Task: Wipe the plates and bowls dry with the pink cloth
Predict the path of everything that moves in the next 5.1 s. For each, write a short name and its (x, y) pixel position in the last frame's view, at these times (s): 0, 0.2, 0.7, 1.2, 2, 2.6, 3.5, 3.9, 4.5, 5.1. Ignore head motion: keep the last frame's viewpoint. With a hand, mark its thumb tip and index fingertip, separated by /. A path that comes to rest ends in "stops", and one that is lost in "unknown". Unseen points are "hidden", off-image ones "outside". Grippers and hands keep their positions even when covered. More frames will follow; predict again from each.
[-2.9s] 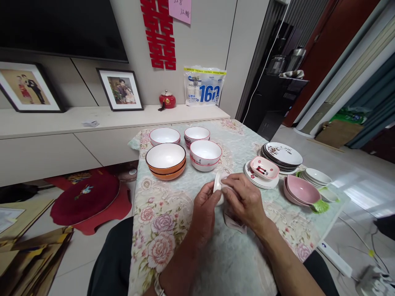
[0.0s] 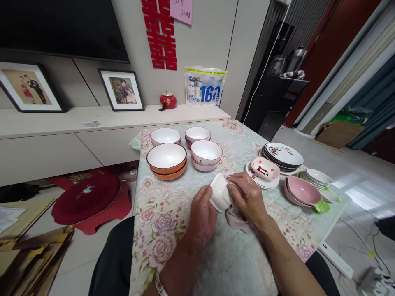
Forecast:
pink cloth: (235, 215) (219, 202) (235, 217) (239, 213) (233, 217) (230, 218) (236, 215) (236, 216) (238, 214) (235, 212)
left hand: (216, 185)/(217, 184) (218, 187)/(218, 180) (223, 191)/(220, 182) (226, 192)/(225, 185) (225, 191)/(222, 186) (220, 188)/(222, 183) (216, 186)/(217, 180) (222, 190)/(222, 185) (222, 190)/(223, 182) (210, 183)/(209, 176)
right hand: (231, 185)/(225, 180) (221, 198)/(212, 194) (230, 188)/(222, 184) (239, 179)/(233, 176) (229, 188)/(223, 183) (226, 191)/(218, 185) (232, 185)/(227, 184) (232, 185)/(227, 183) (236, 182)/(230, 180) (230, 186)/(226, 183)

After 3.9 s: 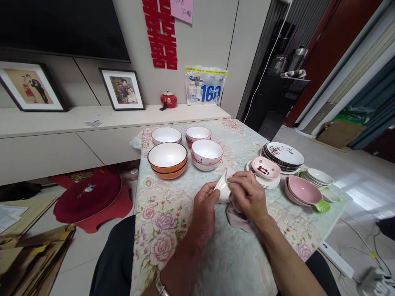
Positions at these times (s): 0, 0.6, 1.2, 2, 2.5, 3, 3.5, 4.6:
small square dish with red print: (223, 188) (225, 191) (216, 186) (217, 188) (220, 187) (226, 185) (216, 188) (227, 205)
pink cloth: (236, 215) (238, 213) (235, 211) (236, 212) (238, 209) (241, 211) (235, 208) (233, 207)
left hand: (222, 189)/(222, 184) (222, 189)/(223, 181) (210, 182)/(209, 175) (214, 185)/(212, 178) (212, 185)/(211, 178) (212, 182)/(215, 176) (208, 179)/(222, 178) (222, 183)/(233, 186)
right hand: (233, 184)/(228, 182) (236, 181)/(230, 179) (231, 186)/(226, 182) (229, 187)/(226, 186) (235, 179)/(234, 178) (237, 180)/(235, 180) (230, 188)/(219, 184) (230, 188)/(225, 191)

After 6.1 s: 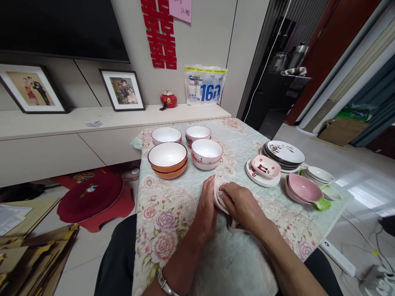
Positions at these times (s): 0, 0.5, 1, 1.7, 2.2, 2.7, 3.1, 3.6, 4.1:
small square dish with red print: (219, 194) (220, 187) (214, 187) (236, 167) (270, 162) (266, 164) stops
pink cloth: (230, 212) (238, 223) (240, 214) stops
left hand: (213, 180)/(219, 175) (208, 181)/(215, 171) (201, 176)/(209, 172) (207, 178)/(216, 175) (219, 184)/(228, 185) (221, 186)/(231, 187) (223, 189)/(233, 191) (222, 188)/(232, 191) (223, 185)/(230, 188)
right hand: (224, 194)/(221, 196) (223, 209)/(218, 204) (237, 186)/(232, 186) (243, 179)/(238, 180) (272, 170)/(269, 169) (270, 171)/(267, 172) (265, 172)/(265, 170) (228, 168)/(224, 161) (204, 163)/(203, 159)

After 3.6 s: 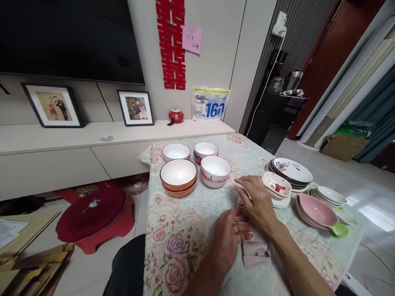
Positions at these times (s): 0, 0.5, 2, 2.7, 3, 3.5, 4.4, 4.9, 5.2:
pink cloth: (256, 247) (256, 247) (256, 247) (257, 199) (249, 202) (247, 217) (246, 203) (245, 210) (245, 214)
white bowl with red rim: (215, 169) (215, 168) (240, 205) (243, 209) (241, 207) (240, 204) stops
left hand: (234, 208)/(243, 212) (235, 206)/(241, 208) (231, 198)/(230, 190) (240, 201)/(230, 188) (251, 211)/(232, 188) (236, 198)/(228, 188) (235, 202)/(227, 189) (235, 201)/(224, 188) (238, 203)/(224, 188)
right hand: (240, 187)/(235, 181) (214, 181)/(213, 176) (269, 223)/(266, 207) (260, 207)/(251, 196) (242, 216)/(240, 218) (242, 238)/(236, 231) (250, 229)/(239, 230) unknown

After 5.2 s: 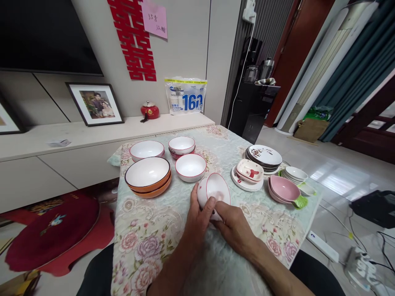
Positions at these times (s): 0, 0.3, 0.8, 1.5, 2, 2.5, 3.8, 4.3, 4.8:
pink cloth: (216, 205) (216, 195) (214, 206) (213, 203) (214, 210) (223, 193) (227, 190) (220, 188) (227, 201)
white bowl with red rim: (214, 193) (212, 195) (213, 193) (211, 192) (213, 191) (218, 202) (219, 205) (228, 225) (219, 203)
left hand: (210, 195)/(199, 182) (206, 192)/(198, 181) (207, 194)/(202, 183) (204, 193)/(198, 180) (208, 196)/(202, 181) (216, 199)/(216, 183) (207, 193)/(214, 187) (229, 215)/(230, 194) (218, 205)/(210, 183)
right hand: (217, 220)/(209, 219) (222, 221)/(210, 217) (214, 222)/(206, 219) (214, 220)/(203, 218) (217, 222)/(203, 216) (225, 210)/(221, 216) (230, 189)/(224, 187) (228, 200)/(213, 194) (224, 192)/(225, 195)

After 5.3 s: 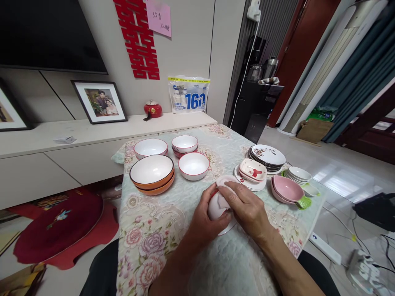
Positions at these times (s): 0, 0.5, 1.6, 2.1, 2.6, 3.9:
pink cloth: (225, 183) (228, 199) (227, 198) (228, 201) (234, 193) (222, 206)
white bowl with red rim: (221, 207) (218, 199) (218, 197) (222, 205) (218, 195) (223, 204)
left hand: (230, 212)/(218, 183) (216, 202)/(202, 179) (212, 198)/(203, 180) (213, 201)/(211, 187) (209, 191)/(209, 186) (212, 193)/(213, 182)
right hand: (233, 198)/(220, 188) (227, 189)/(225, 190) (225, 192)/(222, 191) (235, 194)/(225, 179) (240, 186)/(238, 179) (229, 214)/(220, 220)

